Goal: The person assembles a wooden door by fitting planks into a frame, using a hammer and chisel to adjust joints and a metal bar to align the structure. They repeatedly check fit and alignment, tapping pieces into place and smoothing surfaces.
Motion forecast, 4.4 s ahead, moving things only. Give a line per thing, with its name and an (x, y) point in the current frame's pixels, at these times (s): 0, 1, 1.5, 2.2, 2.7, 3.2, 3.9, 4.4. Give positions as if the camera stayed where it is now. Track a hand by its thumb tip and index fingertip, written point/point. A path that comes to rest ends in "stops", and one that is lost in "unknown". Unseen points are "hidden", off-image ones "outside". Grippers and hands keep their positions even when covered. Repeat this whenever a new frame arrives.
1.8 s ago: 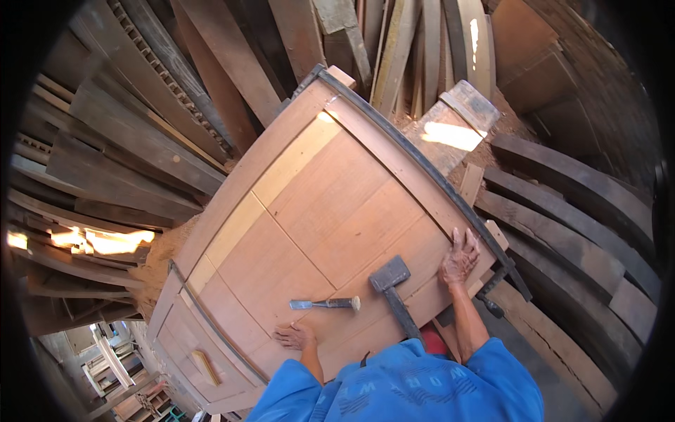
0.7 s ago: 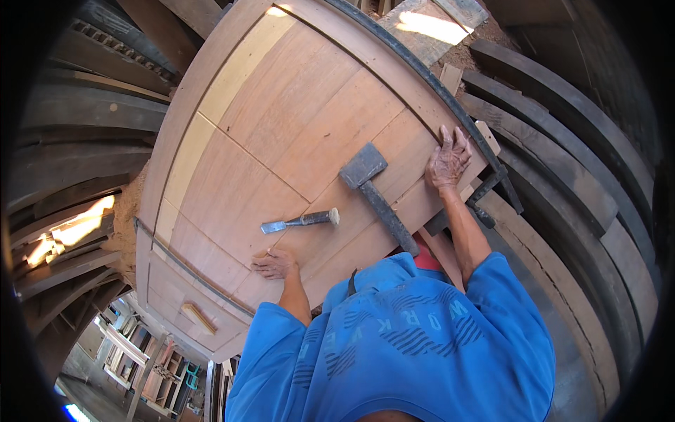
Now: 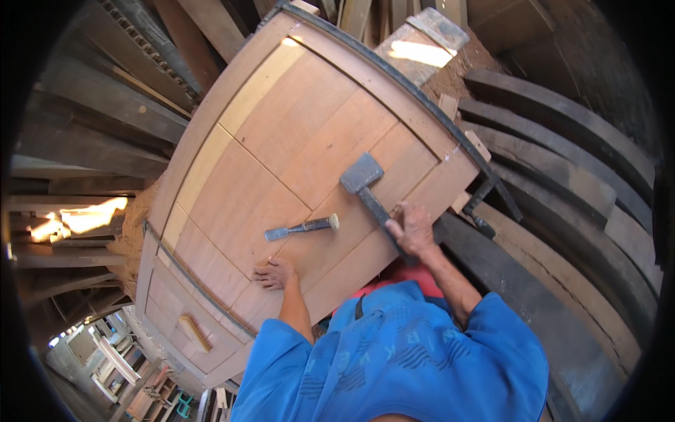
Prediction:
dark wooden mallet: (369, 194) (361, 133) (358, 133) (351, 135) (441, 229) (459, 260) (443, 237) (444, 236)
left hand: (270, 257)/(253, 269) (253, 115)/(233, 107) (259, 114)/(241, 103) (270, 94)/(249, 83) (252, 81)/(239, 81) stops
right hand: (392, 223)/(402, 210) (383, 163)/(391, 144) (384, 170)/(389, 147) (362, 167)/(370, 147) (426, 255)/(427, 245) (457, 265)/(454, 267) (440, 248)/(440, 249) (441, 248)/(440, 248)

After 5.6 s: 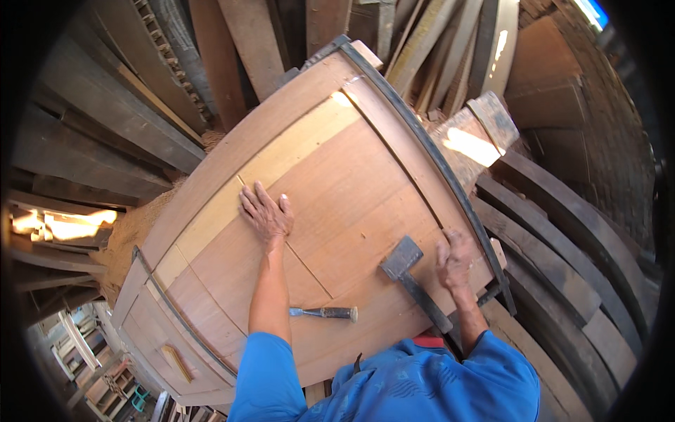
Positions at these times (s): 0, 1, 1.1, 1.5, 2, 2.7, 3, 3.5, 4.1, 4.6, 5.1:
left hand: (282, 198)/(254, 183) (270, 198)/(252, 187) (264, 234)/(244, 224) (249, 362)/(245, 363) (253, 378)/(235, 381) (250, 379)/(233, 379) (252, 381)/(233, 378) (252, 380)/(234, 378) (245, 376)/(228, 374) (229, 368)/(214, 372) (227, 361)/(207, 362)
right hand: (435, 249)/(446, 232) (435, 206)/(442, 188) (429, 222)/(440, 203) (315, 341)/(311, 316) (321, 329)/(315, 300) (274, 354)/(273, 333) unknown

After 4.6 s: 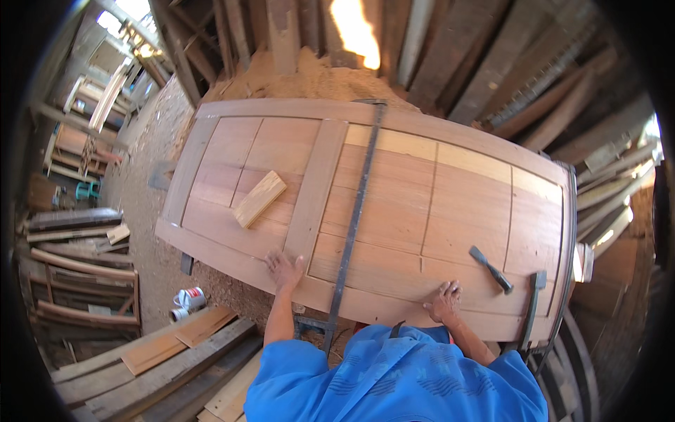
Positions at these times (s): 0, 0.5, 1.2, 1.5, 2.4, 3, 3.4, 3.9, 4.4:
chisel with dark handle: (491, 270) (491, 270) (491, 270) (491, 270) (491, 270) (491, 270) (484, 268) (545, 273) (562, 273)
left hand: (301, 260)/(275, 248) (320, 252)/(297, 232) (320, 253)/(297, 233) (319, 251)/(297, 232) (298, 239)/(296, 241) (324, 233)/(308, 227) (429, 232)/(419, 216) (462, 234)/(445, 221) (459, 236)/(444, 223)
right hand: (424, 306)/(449, 283) (430, 314)/(457, 291) (432, 316)/(456, 296) (434, 316)/(457, 302) (435, 314)/(457, 290) (424, 300)/(440, 288) (489, 287)/(495, 280) (535, 295)/(536, 292) (552, 299)/(561, 285)

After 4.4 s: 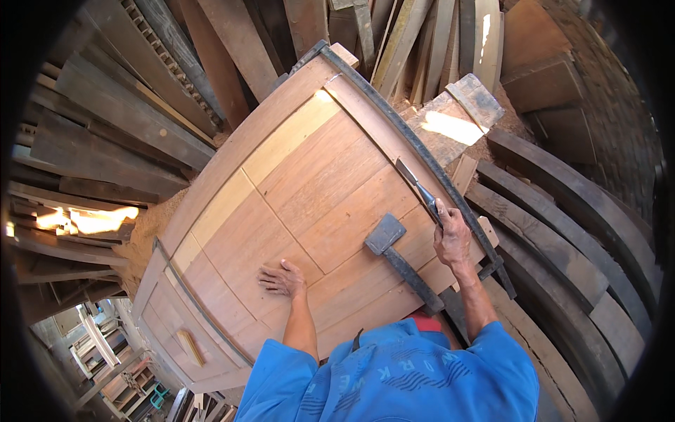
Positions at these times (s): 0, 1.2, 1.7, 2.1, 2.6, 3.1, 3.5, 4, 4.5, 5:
chisel with dark handle: (422, 192) (420, 186) (413, 178) (408, 176) (409, 175) (410, 175) (411, 177) (399, 161) (393, 156) (396, 155)
right hand: (440, 226)/(439, 200) (442, 216)/(437, 190) (436, 208)/(431, 182) (430, 209)/(426, 183) (433, 207)/(426, 180) (435, 207)/(427, 177) (433, 206)/(428, 179) (422, 192)/(416, 166) (416, 187)/(411, 160) (422, 186)/(413, 158)

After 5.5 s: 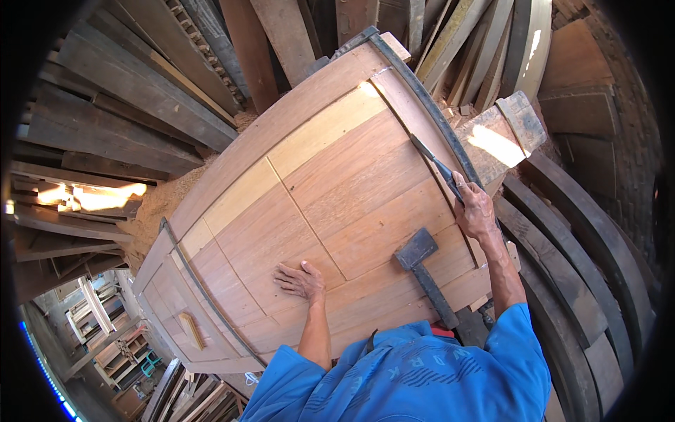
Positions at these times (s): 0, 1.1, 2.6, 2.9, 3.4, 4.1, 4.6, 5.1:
dark wooden mallet: (420, 268) (420, 268) (431, 285) (424, 292) (424, 294) (441, 306) (427, 308) (423, 297)
chisel with dark handle: (440, 167) (435, 186) (401, 213) stops
right hand: (461, 202)/(456, 172) (440, 225)/(448, 202) (434, 310)/(441, 297) (421, 314)/(435, 304) (421, 315)/(435, 306) (434, 321)/(445, 310) (419, 310)/(429, 307) (414, 291)/(431, 289)

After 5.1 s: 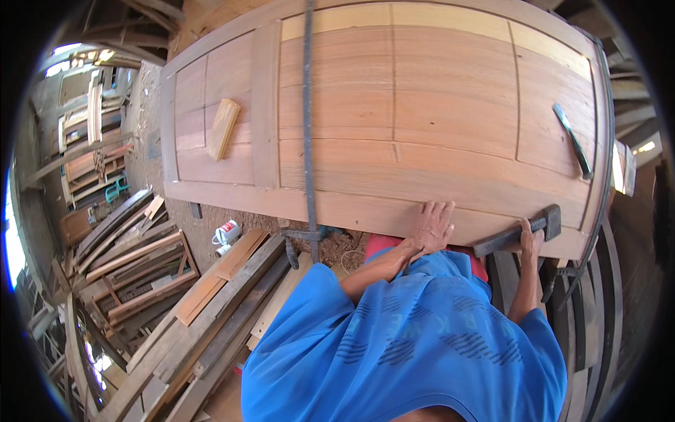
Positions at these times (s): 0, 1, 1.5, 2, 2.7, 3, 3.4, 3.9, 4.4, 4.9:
left hand: (450, 230)/(450, 203) (282, 192)/(262, 186) (283, 191)/(262, 183) (282, 194)/(266, 183) (290, 202)/(274, 183) (289, 201)/(273, 181) (282, 213)/(277, 185) (296, 81)/(291, 55) (306, 47)/(299, 27) (304, 36)/(299, 21)
right hand: (525, 219)/(531, 228) (429, 197)/(463, 171) (426, 197)/(461, 171) (439, 195)/(469, 174) (406, 187)/(427, 183) (400, 186)/(422, 181) (397, 205)/(420, 214) (341, 136)/(368, 136) (338, 146)/(365, 145) (333, 147)/(363, 146)

